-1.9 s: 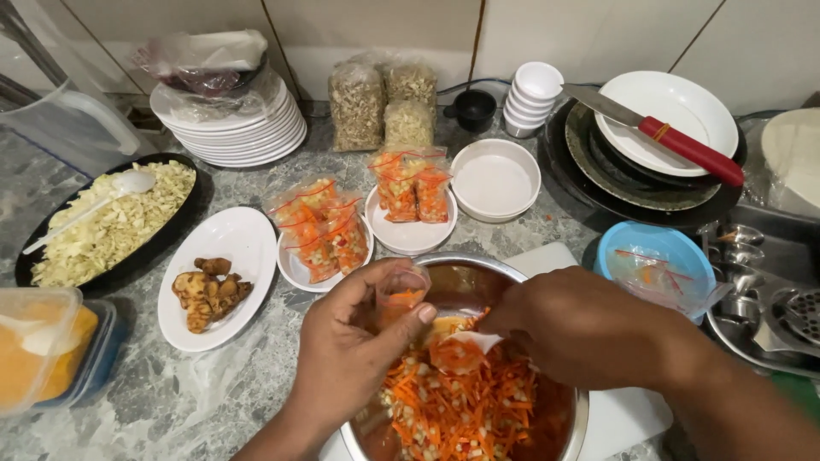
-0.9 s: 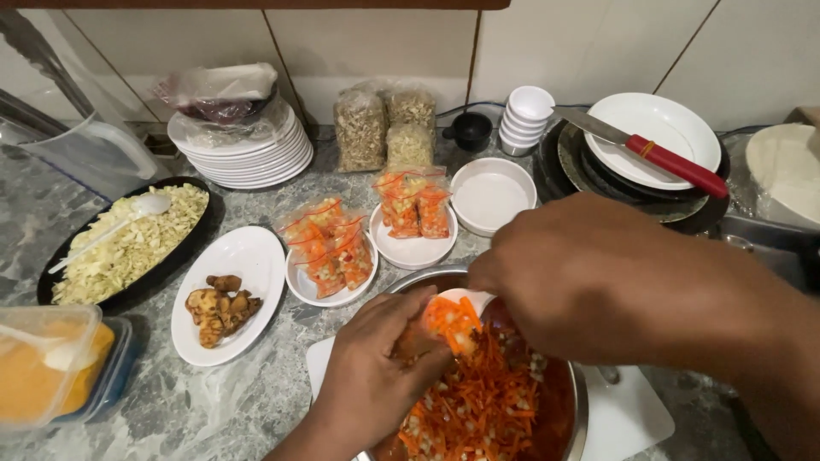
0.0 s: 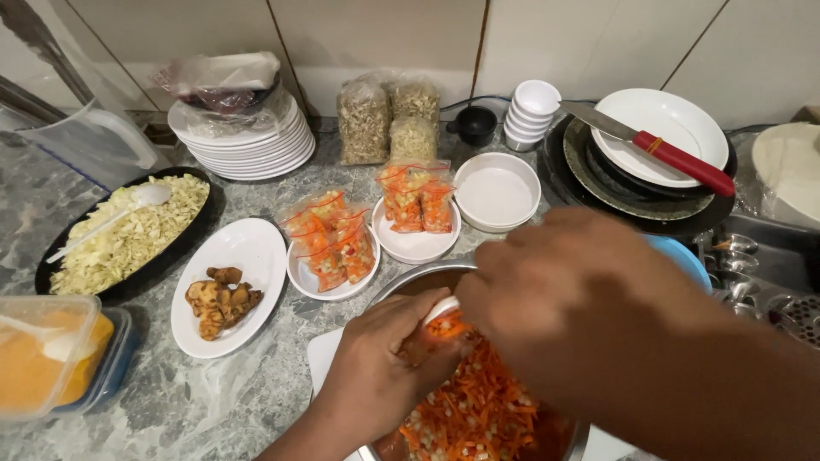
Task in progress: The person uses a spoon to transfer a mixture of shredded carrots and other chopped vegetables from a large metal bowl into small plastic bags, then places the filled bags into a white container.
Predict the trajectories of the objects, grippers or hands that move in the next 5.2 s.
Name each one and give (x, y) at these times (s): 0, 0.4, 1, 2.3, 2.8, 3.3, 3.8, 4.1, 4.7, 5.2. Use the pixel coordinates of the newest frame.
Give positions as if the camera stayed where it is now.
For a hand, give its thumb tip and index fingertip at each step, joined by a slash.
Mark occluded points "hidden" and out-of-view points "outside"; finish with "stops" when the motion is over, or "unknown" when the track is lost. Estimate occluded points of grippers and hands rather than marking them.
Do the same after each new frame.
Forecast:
white plastic spoon: (445, 307) (457, 306) (450, 321) (437, 319) (484, 329) (475, 336) (464, 345) (469, 343) (476, 339) (456, 328)
small clear zip bag of vegetables: (433, 336) (436, 333) (432, 341) (406, 309) (417, 322) (413, 319) (435, 320) (426, 307) (409, 306) (409, 306)
left hand: (460, 347)/(452, 290) (452, 345)/(447, 289) (453, 348)/(448, 293) (446, 328)/(416, 255) (455, 338)/(430, 279) (454, 353)/(420, 263) (472, 364)/(408, 251) (450, 342)/(440, 289) (444, 332)/(424, 284) (440, 339)/(429, 280)
right hand: (505, 303)/(510, 319) (529, 311)/(534, 325) (504, 306)/(511, 331) (479, 345)/(469, 340) (514, 313)/(508, 312) (434, 330)/(431, 334) (465, 325)/(459, 322) (432, 334)/(430, 324) (477, 344)/(485, 322) (487, 320)/(479, 321)

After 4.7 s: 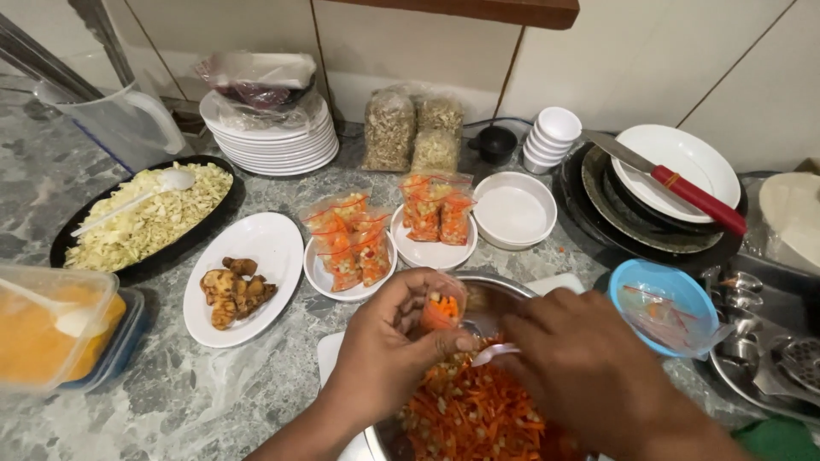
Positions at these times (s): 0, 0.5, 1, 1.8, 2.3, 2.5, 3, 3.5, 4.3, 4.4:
white plastic spoon: (497, 351) (475, 339) (523, 318) (520, 357) (529, 343) (525, 342) (533, 293) (477, 297) (456, 301) (465, 290)
small clear zip bag of vegetables: (441, 311) (439, 312) (441, 312) (439, 309) (442, 311) (442, 313) (445, 326) (443, 330) (439, 332) (446, 329)
left hand: (475, 339)/(455, 291) (469, 346)/(459, 288) (468, 340)/(456, 271) (469, 332)/(455, 275) (473, 335)/(458, 277) (474, 335)/(458, 280) (485, 349)/(462, 279) (490, 350)/(470, 282) (468, 345)/(470, 292) (474, 345)/(470, 285)
right hand: (498, 355)/(506, 335) (507, 333)/(498, 334) (474, 364)/(458, 364) (536, 345)/(526, 354) (547, 338)/(544, 344) (544, 335)/(541, 350) (548, 284)/(545, 289) (507, 314)/(532, 311) (513, 286)/(519, 311) (526, 285)/(531, 311)

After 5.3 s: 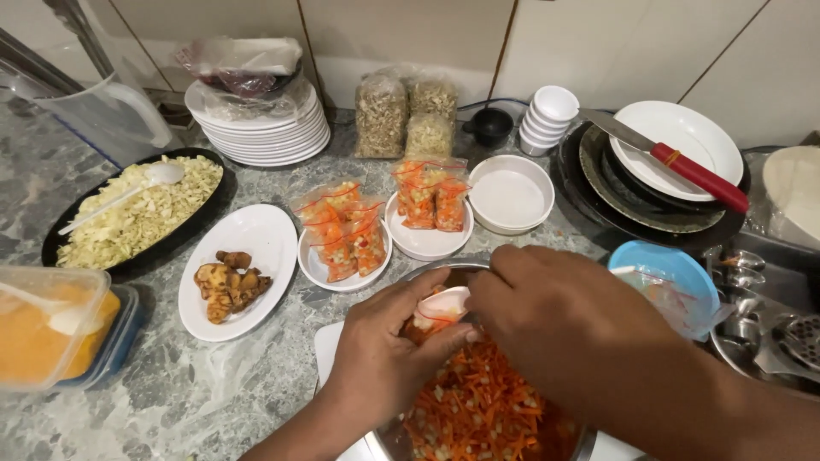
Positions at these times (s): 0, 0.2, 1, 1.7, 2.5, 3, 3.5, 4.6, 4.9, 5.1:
white plastic spoon: (448, 302) (467, 289) (575, 210) (497, 259) (506, 263) (600, 238) (474, 327) (520, 320) (465, 369) (441, 381)
small clear zip bag of vegetables: (433, 323) (436, 323) (444, 313) (441, 324) (439, 323) (440, 319) (425, 324) (439, 297) (428, 289) (428, 290)
left hand: (474, 336)/(445, 269) (475, 337)/(450, 269) (478, 340)/(448, 266) (482, 342)/(468, 268) (478, 339)/(452, 284) (477, 346)/(444, 264) (455, 335)/(442, 263) (464, 324)/(444, 257) (454, 315)/(435, 253) (455, 317)/(437, 258)
right hand: (508, 328)/(511, 328) (468, 288)/(517, 295) (531, 253)/(529, 245) (458, 287)/(443, 246) (471, 293)/(453, 283) (523, 279)/(506, 219) (474, 333)/(473, 344) (522, 364)/(493, 300) (513, 370)/(500, 372) (486, 376)/(455, 370)

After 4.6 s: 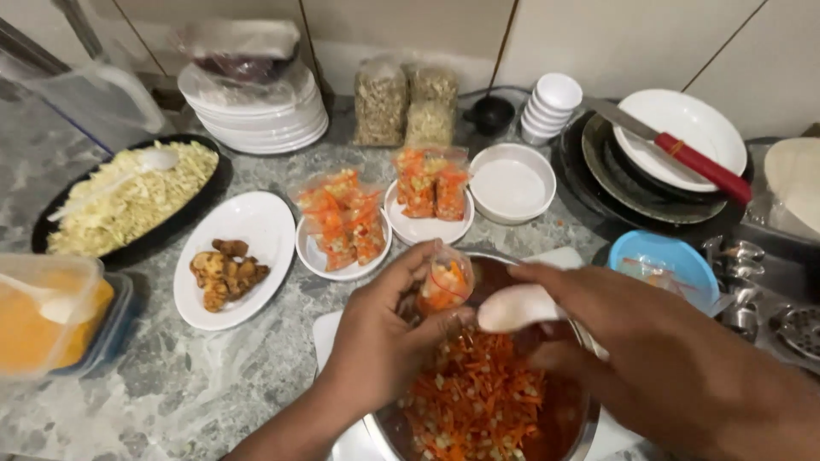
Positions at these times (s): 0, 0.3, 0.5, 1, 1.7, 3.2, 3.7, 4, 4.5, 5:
white plastic spoon: (525, 307) (467, 357) (443, 368) (451, 343) (457, 331) (454, 272) (524, 284) (439, 391) (444, 330) (468, 313)
small clear zip bag of vegetables: (443, 284) (432, 276) (432, 277) (431, 279) (428, 283) (437, 302) (432, 284) (429, 276) (414, 272) (412, 275)
left hand: (469, 311)/(448, 244) (459, 302)/(439, 239) (459, 303)/(441, 245) (457, 303)/(441, 249) (456, 303)/(444, 251) (476, 319)/(459, 254) (458, 305)/(434, 239) (456, 294)/(432, 236) (443, 289)/(417, 233) (441, 288)/(416, 232)
right hand: (527, 351)/(498, 287) (515, 357)/(503, 359) (488, 363)/(457, 358) (489, 344)/(467, 347) (474, 329)/(479, 327) (462, 274)/(514, 256) (555, 303)/(592, 309) (483, 381)/(456, 391) (472, 323)/(461, 315) (445, 344)/(447, 344)

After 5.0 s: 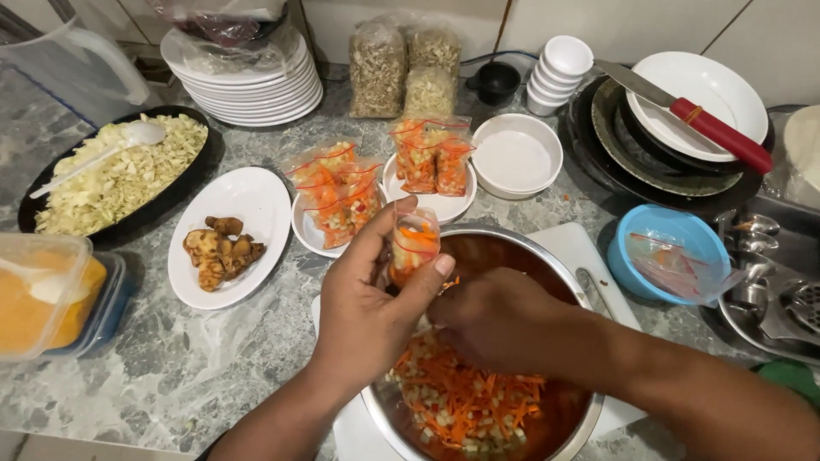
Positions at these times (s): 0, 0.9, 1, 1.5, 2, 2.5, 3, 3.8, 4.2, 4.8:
white plastic spoon: (471, 289) (533, 246) (534, 232) (487, 307) (450, 319) (503, 296) (467, 229) (457, 227) (466, 206) (486, 208)
small clear zip bag of vegetables: (413, 250) (428, 259) (429, 261) (420, 253) (423, 251) (423, 256) (426, 263) (441, 260) stops
left hand: (443, 262)/(416, 204) (453, 279)/(425, 206) (457, 279)/(426, 207) (450, 267)/(419, 204) (451, 269)/(419, 204) (454, 270)/(420, 204) (461, 276)/(432, 209) (464, 282)/(438, 215) (470, 284)/(438, 215) (470, 288)/(444, 224)
right hand: (447, 321)/(449, 321) (552, 262)/(585, 251) (546, 244)/(596, 231) (503, 303)/(531, 298) (464, 324)/(467, 314) (512, 299)/(542, 287) (489, 218)/(538, 200) (471, 207)/(526, 213) (471, 217)/(537, 209) (462, 224)/(567, 210)

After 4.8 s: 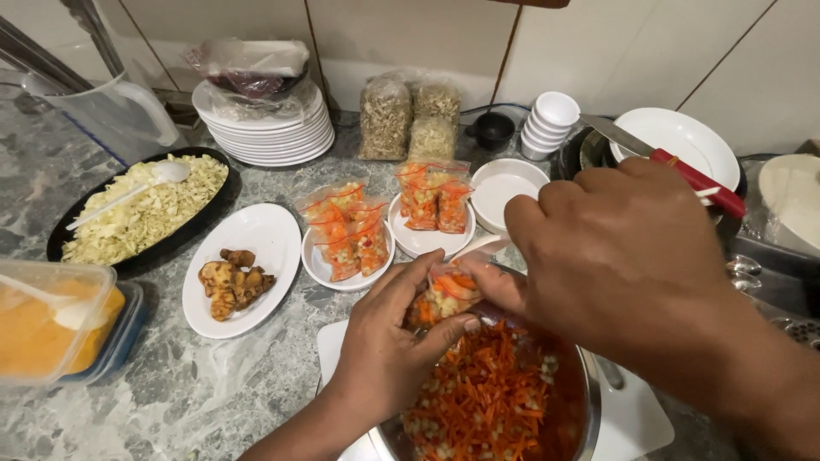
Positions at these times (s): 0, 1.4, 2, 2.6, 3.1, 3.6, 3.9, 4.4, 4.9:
white plastic spoon: (484, 245) (481, 223) (427, 210) (437, 204) (502, 146) (663, 214) (717, 221) (692, 226) (639, 260)
small clear zip bag of vegetables: (447, 293) (479, 256) (427, 235) (428, 230) (431, 214) stops
left hand: (471, 318)/(447, 259) (387, 270)/(359, 223) (388, 266)/(370, 231) (389, 262)/(372, 231) (399, 270)/(389, 242) (470, 315)/(467, 291) (469, 315)/(475, 286) (460, 319)/(452, 310) (459, 319)/(456, 297)
right hand: (463, 258)/(555, 247) (509, 210)/(499, 213) (447, 221)/(443, 210) (458, 212)/(450, 210) (491, 166)/(493, 161) (679, 228)/(653, 203) (701, 206)/(697, 211) (713, 244)/(696, 235) (684, 284)/(678, 295)

